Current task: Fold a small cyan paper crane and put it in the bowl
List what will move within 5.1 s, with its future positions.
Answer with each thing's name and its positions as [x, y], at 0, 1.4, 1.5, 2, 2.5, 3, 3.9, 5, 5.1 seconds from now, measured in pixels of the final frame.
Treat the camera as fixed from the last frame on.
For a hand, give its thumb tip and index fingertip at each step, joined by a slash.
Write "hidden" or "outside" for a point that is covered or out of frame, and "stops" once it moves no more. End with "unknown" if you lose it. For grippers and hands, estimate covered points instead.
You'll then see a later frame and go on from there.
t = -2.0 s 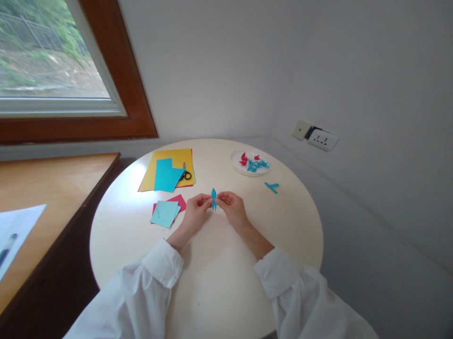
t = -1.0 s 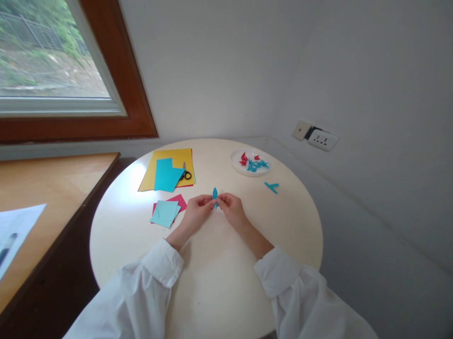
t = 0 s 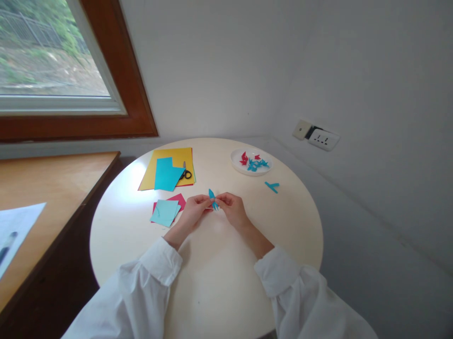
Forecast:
partly folded cyan paper crane: [213, 199] [208, 195] [208, 195] [208, 195] [206, 195] [204, 193] [207, 193] [217, 200] [218, 199]
left hand: [217, 199]/[215, 203] [212, 196]/[209, 202] [213, 196]/[210, 202] [211, 196]/[210, 200] [209, 195]/[207, 200] [207, 192]/[203, 198] [210, 195]/[207, 198] [220, 205]/[221, 206] [220, 206]/[220, 206]

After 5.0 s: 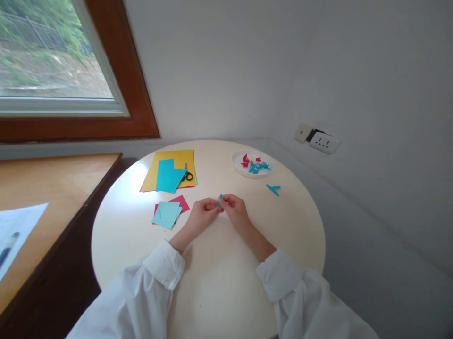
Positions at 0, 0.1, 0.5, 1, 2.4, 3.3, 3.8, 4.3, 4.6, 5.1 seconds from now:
left hand: [222, 208]/[223, 209] [222, 208]/[222, 209] [222, 209]/[221, 212] [225, 210]/[224, 215] stops
right hand: [218, 200]/[219, 203] [218, 199]/[219, 203] [217, 200]/[220, 205] [219, 198]/[222, 205] [225, 193]/[230, 201] [225, 193]/[230, 200] [225, 193]/[230, 201] stops

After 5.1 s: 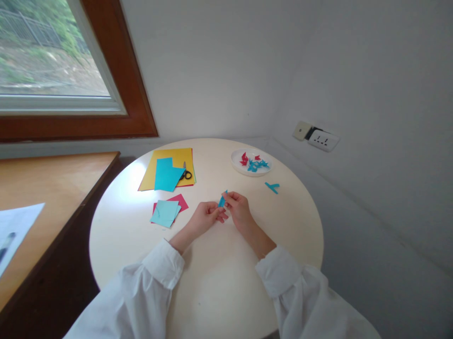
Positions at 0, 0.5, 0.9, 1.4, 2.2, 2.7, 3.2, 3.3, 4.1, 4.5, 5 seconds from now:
left hand: [226, 207]/[225, 215] [227, 208]/[226, 216] [226, 208]/[222, 218] [225, 208]/[222, 220] [224, 209]/[225, 220] [223, 211]/[224, 219] [223, 203]/[217, 218] [221, 201]/[216, 212] [215, 199]/[214, 204] [217, 201]/[212, 197] [217, 201]/[211, 196]
right hand: [222, 194]/[227, 202] [222, 194]/[227, 201] [223, 194]/[228, 201] [223, 193]/[228, 201] [223, 194]/[228, 201] [223, 193]/[228, 200] [223, 193]/[226, 199] [221, 195]/[224, 200] [217, 199]/[220, 195] [216, 199]/[218, 198] [216, 200]/[218, 198]

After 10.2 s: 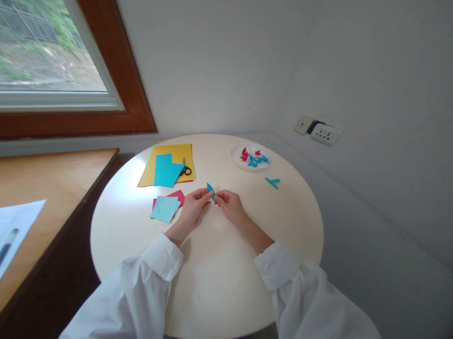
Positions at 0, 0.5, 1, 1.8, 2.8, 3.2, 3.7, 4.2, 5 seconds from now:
left hand: [216, 193]/[215, 195] [215, 194]/[214, 199] [215, 194]/[214, 201] [213, 193]/[213, 193] [214, 195]/[213, 193] [215, 195]/[214, 194] [215, 195]/[215, 196] [214, 197]/[213, 198] [217, 197]/[204, 194]
right hand: [213, 196]/[215, 201] [209, 200]/[211, 205] [209, 200]/[212, 206] [216, 193]/[216, 187] [216, 195]/[214, 192] [216, 194]/[215, 193] [215, 195]/[214, 194] [214, 196]/[215, 197] [213, 197]/[217, 196]

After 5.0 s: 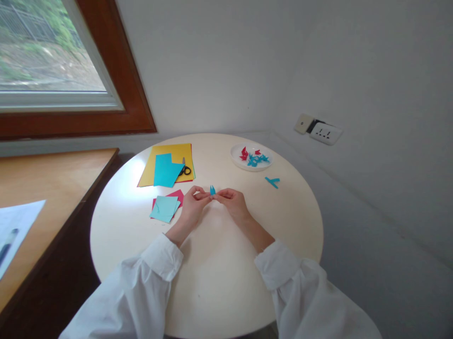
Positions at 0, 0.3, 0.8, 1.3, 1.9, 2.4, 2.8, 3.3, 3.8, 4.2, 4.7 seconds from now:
left hand: [216, 197]/[203, 194] [215, 196]/[206, 191] [215, 193]/[214, 197] [215, 193]/[213, 197] [214, 194]/[212, 196] [214, 193]/[213, 199] [216, 196]/[216, 192] [216, 196]/[214, 196] [216, 195]/[216, 194] stops
right hand: [213, 197]/[217, 196] [213, 196]/[218, 195] [212, 198]/[219, 196] [211, 198]/[213, 202] [211, 199]/[212, 203] [211, 198]/[213, 204] [216, 194]/[213, 198] [214, 194]/[221, 196] [216, 192]/[221, 193] [215, 195]/[215, 193] [215, 195]/[214, 193]

